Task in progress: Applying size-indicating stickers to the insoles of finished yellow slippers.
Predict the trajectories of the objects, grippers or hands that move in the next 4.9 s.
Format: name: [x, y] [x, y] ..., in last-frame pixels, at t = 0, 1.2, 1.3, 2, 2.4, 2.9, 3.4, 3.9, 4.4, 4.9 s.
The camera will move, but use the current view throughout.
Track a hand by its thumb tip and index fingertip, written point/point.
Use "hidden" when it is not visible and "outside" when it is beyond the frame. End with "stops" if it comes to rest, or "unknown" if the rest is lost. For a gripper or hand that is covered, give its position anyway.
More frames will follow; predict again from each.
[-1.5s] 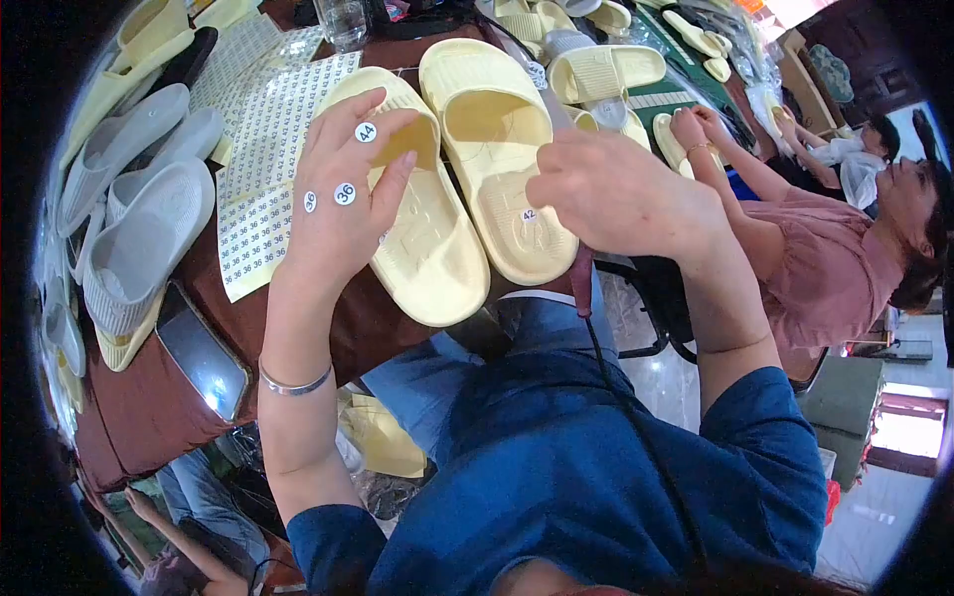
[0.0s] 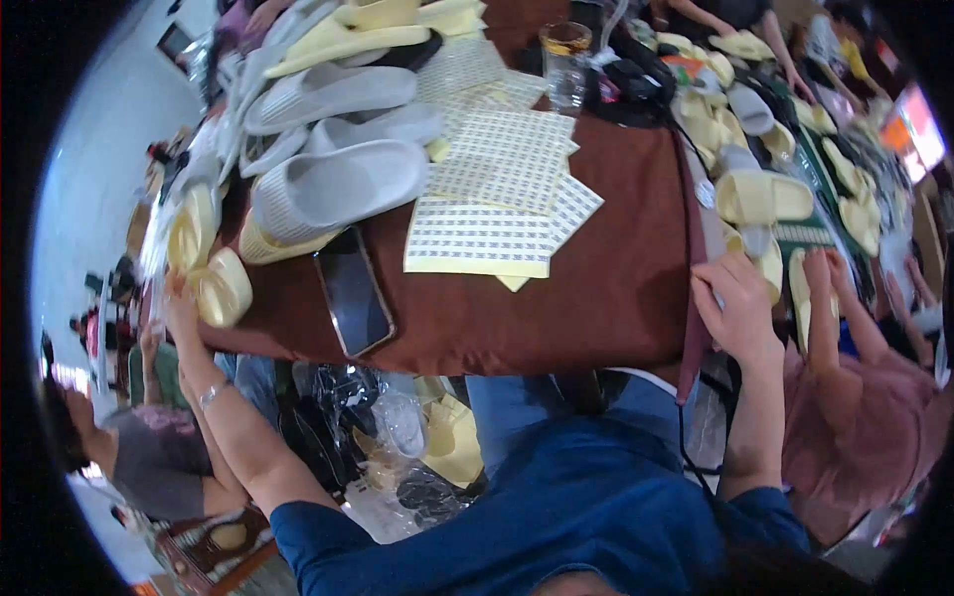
yellow slipper: [191, 231] [279, 312] [279, 312] hidden hidden hidden hidden hidden hidden hidden
yellow slipper: [222, 288] [280, 259] [280, 259] hidden hidden hidden hidden hidden hidden hidden
yellow slipper: hidden [737, 280] [737, 280] [748, 253] [739, 217] [610, 281] [584, 267] [577, 276] stops
yellow slipper: [763, 197] [763, 197] [763, 197] [791, 232] [800, 155] [682, 225] [659, 262] stops
round white size 36 sticker: hidden [537, 229] [537, 231] [543, 230] [519, 229] [547, 221] [544, 226] [564, 243] [571, 246] [612, 271]
round white size 36 sticker: hidden [520, 222] [519, 223] [519, 226] [518, 223] [517, 221] [519, 223] [535, 233] [542, 234] [549, 237]
left hand: [183, 280]/[175, 267] [592, 222]/[597, 205] [594, 224]/[599, 207] [603, 218]/[605, 203] [606, 200]/[574, 140] [605, 241]/[587, 168] [612, 222]/[612, 179] [599, 236]/[617, 205] [599, 242]/[617, 210] [601, 247]/[621, 213]
right hand: [701, 281]/[702, 275] [776, 244]/[775, 238] [775, 246]/[773, 241] [777, 242]/[780, 247] [793, 214]/[795, 205] [741, 249]/[746, 238] [706, 294]/[715, 280] [610, 263]/[610, 245] [594, 258]/[580, 238] [600, 265]/[593, 248]

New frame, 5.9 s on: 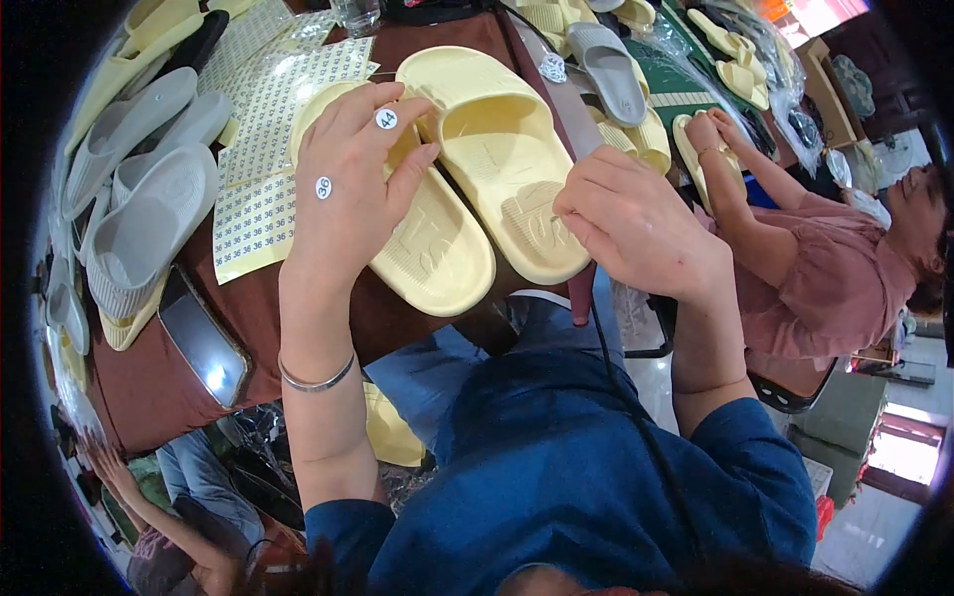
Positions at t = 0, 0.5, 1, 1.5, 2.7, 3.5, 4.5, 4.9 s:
yellow slipper: [405, 212] [405, 210] [403, 213] [404, 215] [382, 206] hidden [94, 371] [94, 371]
yellow slipper: [501, 161] [501, 161] [501, 161] [501, 161] [479, 141] [71, 353] [72, 304] [72, 304]
round white size 36 sticker: [555, 218] [551, 216] [547, 217] [547, 214] [516, 189] hidden hidden hidden
round white size 36 sticker: [324, 188] [319, 189] [315, 190] [316, 190] [349, 133] hidden hidden hidden
left hand: [421, 146]/[419, 106] [419, 146]/[417, 107] [416, 146]/[414, 106] [414, 147]/[417, 105] [389, 113]/[404, 93] unknown
right hand: [574, 222]/[572, 212] [569, 219]/[567, 212] [568, 220]/[565, 212] [581, 223]/[565, 210] [613, 196]/[606, 181] [553, 185]/[549, 174] [653, 140]/[656, 134] [631, 153]/[635, 156]

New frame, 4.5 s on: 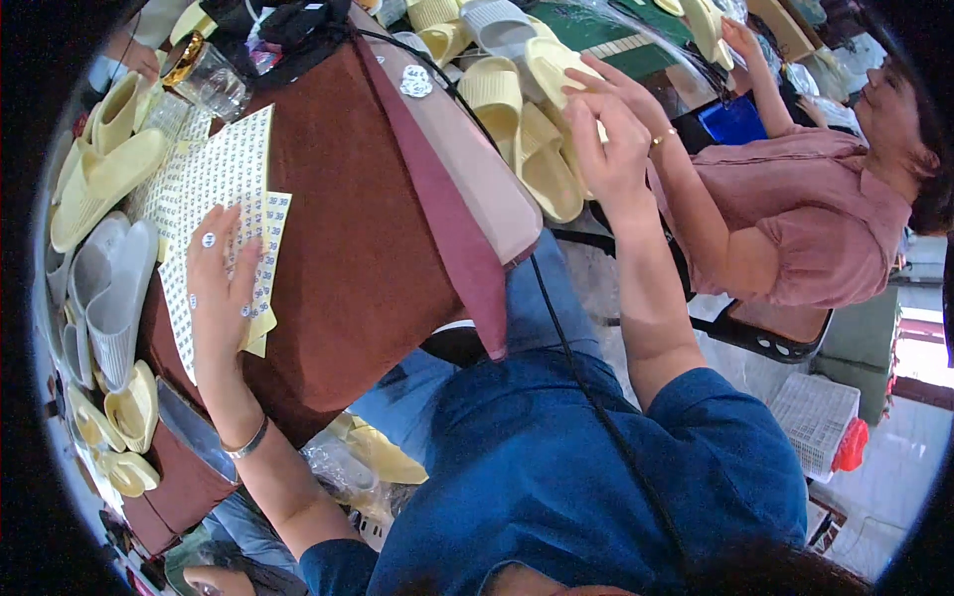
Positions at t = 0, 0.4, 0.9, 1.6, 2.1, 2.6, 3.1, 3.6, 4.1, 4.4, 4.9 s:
yellow slipper: [495, 107] [495, 107] [495, 107] [512, 104] [470, 40] [259, 280] [261, 290] [222, 279] stops
yellow slipper: [563, 82] [563, 82] [579, 101] [573, 106] [586, 72] [333, 212] [333, 225] [331, 229] [339, 228] stops
round white size 36 sticker: hidden hidden hidden [195, 307] [193, 291] [177, 317] [209, 324] [271, 304] [258, 321] [272, 284] [276, 296]
left hand: [249, 243]/[236, 212] [231, 239]/[217, 211] [240, 245]/[225, 217] [247, 239]/[229, 213] [227, 232]/[222, 211] [192, 222]/[189, 209] [248, 234]/[239, 214] [322, 253]/[324, 208] [310, 249]/[308, 209] [334, 216]/[340, 185] [343, 224]/[345, 186]
right hand: [559, 118]/[562, 110] [557, 128]/[564, 130] [578, 131]/[581, 122] [539, 109]/[546, 107] [583, 32]/[593, 28] [433, 136]/[424, 121] [441, 217]/[438, 209] [419, 225]/[415, 217] [411, 235]/[410, 226] [407, 236]/[405, 225] [411, 246]/[413, 236]

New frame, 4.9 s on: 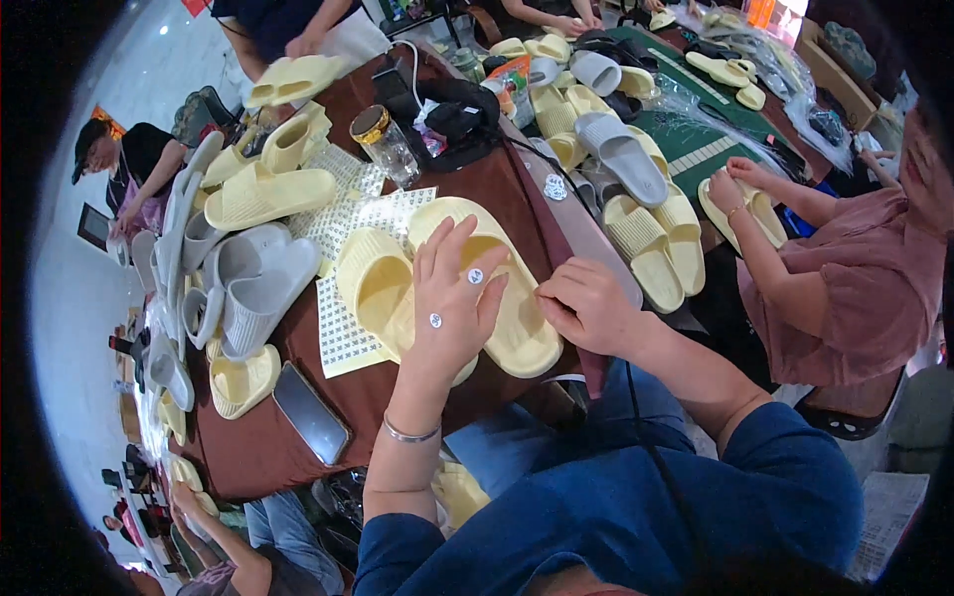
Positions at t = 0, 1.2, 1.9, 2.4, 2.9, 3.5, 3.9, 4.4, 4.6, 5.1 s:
round white size 36 sticker: [435, 320] hidden hidden hidden hidden hidden [397, 295] [447, 296] [468, 301] [468, 302]
left hand: [496, 281]/[503, 253] [455, 275]/[459, 258] [447, 269]/[451, 255] [451, 269]/[454, 254] [454, 268]/[459, 253] [462, 270]/[469, 257] [460, 257]/[466, 241] [496, 270]/[503, 246] [500, 278]/[510, 240] [508, 285]/[518, 239]
right hand: [543, 306]/[545, 299] [525, 319]/[535, 313] [522, 317]/[531, 312] [523, 315]/[534, 309] [529, 310]/[538, 304] [532, 312]/[536, 305] [534, 312]/[538, 304] [514, 297]/[507, 284] [491, 299]/[461, 285] [487, 308]/[463, 290]

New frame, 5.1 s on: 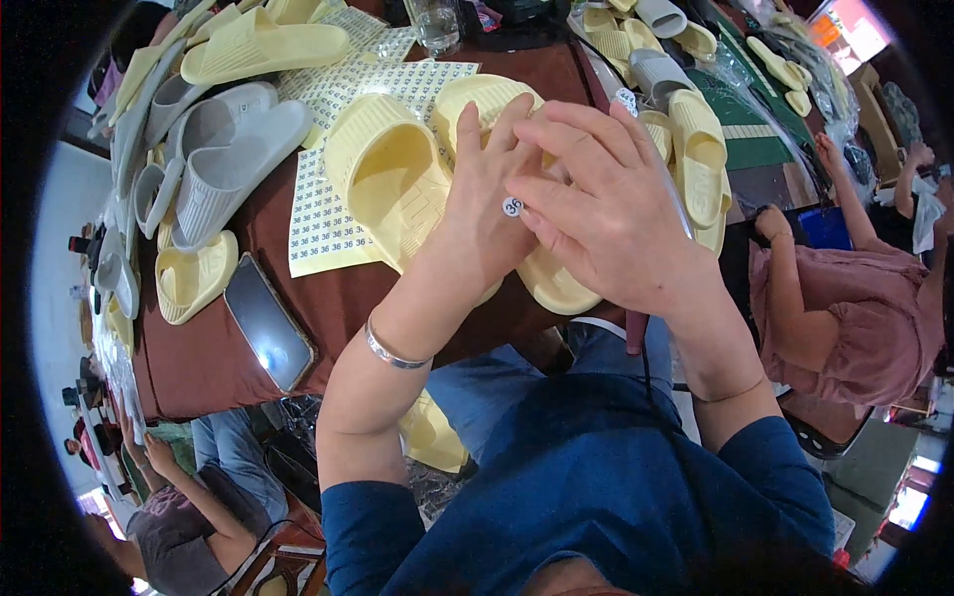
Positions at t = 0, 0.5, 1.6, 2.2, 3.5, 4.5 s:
yellow slipper: [522, 189] [522, 189] [522, 189] [522, 189] [541, 203] [542, 202]
round white size 36 sticker: [511, 207] [515, 214] hidden hidden [571, 246] [566, 245]
left hand: [556, 198]/[584, 148] [539, 204]/[572, 142] [549, 202]/[579, 141] [538, 154]/[561, 126] [527, 131]/[547, 108] [531, 131]/[548, 108]
right hand: [543, 219]/[522, 189] [539, 220]/[528, 206] [539, 217]/[542, 212] [587, 240]/[595, 232] [583, 251]/[588, 241] [577, 241]/[578, 230]

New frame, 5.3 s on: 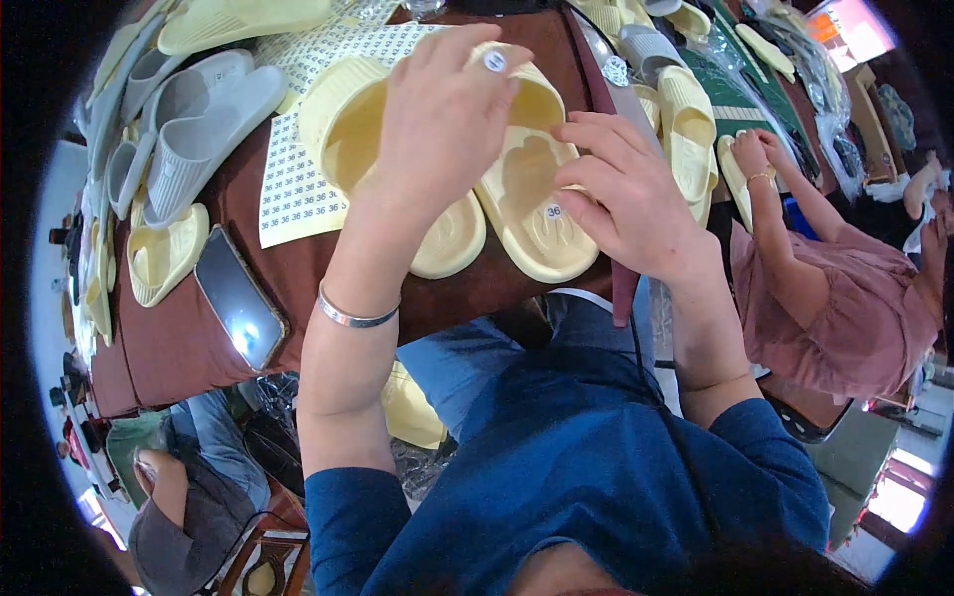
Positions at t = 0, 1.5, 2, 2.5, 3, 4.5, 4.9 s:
yellow slipper: [376, 164] [342, 152] [127, 269] [122, 304] stops
yellow slipper: [522, 161] [451, 144] [132, 192] hidden hidden hidden hidden
yellow slipper: [687, 131] [687, 131] [687, 131] [687, 131] [687, 131] [509, 193] [511, 198]
yellow slipper: hidden hidden hidden hidden hidden [581, 118] [591, 135]
round white size 36 sticker: [553, 212] [449, 205] hidden hidden hidden hidden hidden
left hand: [499, 83]/[514, 54] [420, 96]/[386, 44] [98, 315]/[70, 297] [274, 170]/[257, 120] [432, 127]/[428, 95] [342, 59]/[344, 54] [464, 154]/[411, 72]
right hand: [564, 195]/[569, 180] [602, 188]/[607, 179] [606, 193]/[607, 186] [596, 195]/[602, 191] [669, 156]/[682, 147] [579, 118]/[576, 66] [671, 153]/[677, 131]

